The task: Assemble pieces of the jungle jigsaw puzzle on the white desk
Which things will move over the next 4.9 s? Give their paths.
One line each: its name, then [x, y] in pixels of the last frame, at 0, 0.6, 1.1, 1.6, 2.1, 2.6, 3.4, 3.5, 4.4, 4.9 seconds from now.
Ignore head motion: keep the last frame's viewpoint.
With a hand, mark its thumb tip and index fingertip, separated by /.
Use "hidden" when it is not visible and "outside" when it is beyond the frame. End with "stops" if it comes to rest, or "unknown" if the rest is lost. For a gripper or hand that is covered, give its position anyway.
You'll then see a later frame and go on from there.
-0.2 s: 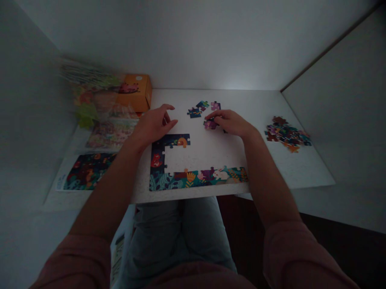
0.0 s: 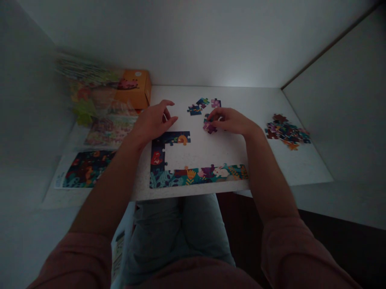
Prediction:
purple and magenta puzzle piece: [209, 126] [225, 129] [234, 143] [232, 144] [229, 143] [221, 144] stops
left hand: [176, 120]/[176, 108] [178, 121]/[178, 117] [180, 122]/[180, 118] [182, 122]/[179, 120] [179, 121]/[178, 120] [176, 121]/[177, 118] [175, 122]/[175, 120] [175, 121]/[175, 119] [175, 121]/[175, 116] [175, 121]/[175, 116]
right hand: [206, 126]/[209, 122] [222, 127]/[231, 119] [235, 143]/[238, 138] [231, 143]/[235, 138] [226, 149]/[226, 139] [219, 125]/[219, 117] [221, 103]/[225, 101] [223, 104]/[228, 99] [217, 119]/[220, 115] [202, 123]/[202, 117]

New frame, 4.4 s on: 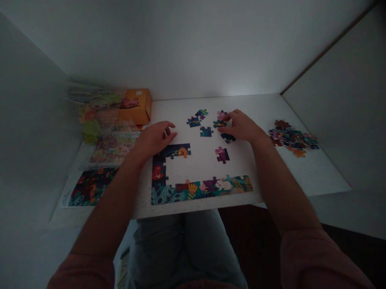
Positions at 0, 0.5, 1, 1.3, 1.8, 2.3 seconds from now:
dark blue puzzle piece with leaf pattern: [194, 121] [194, 121] [194, 121] [194, 126] [210, 124] [209, 123]
right hand: [218, 129]/[220, 124] [203, 134]/[203, 128] [194, 127]/[195, 120] [191, 130]/[196, 122] [208, 123]/[211, 119] [209, 125]/[210, 114]

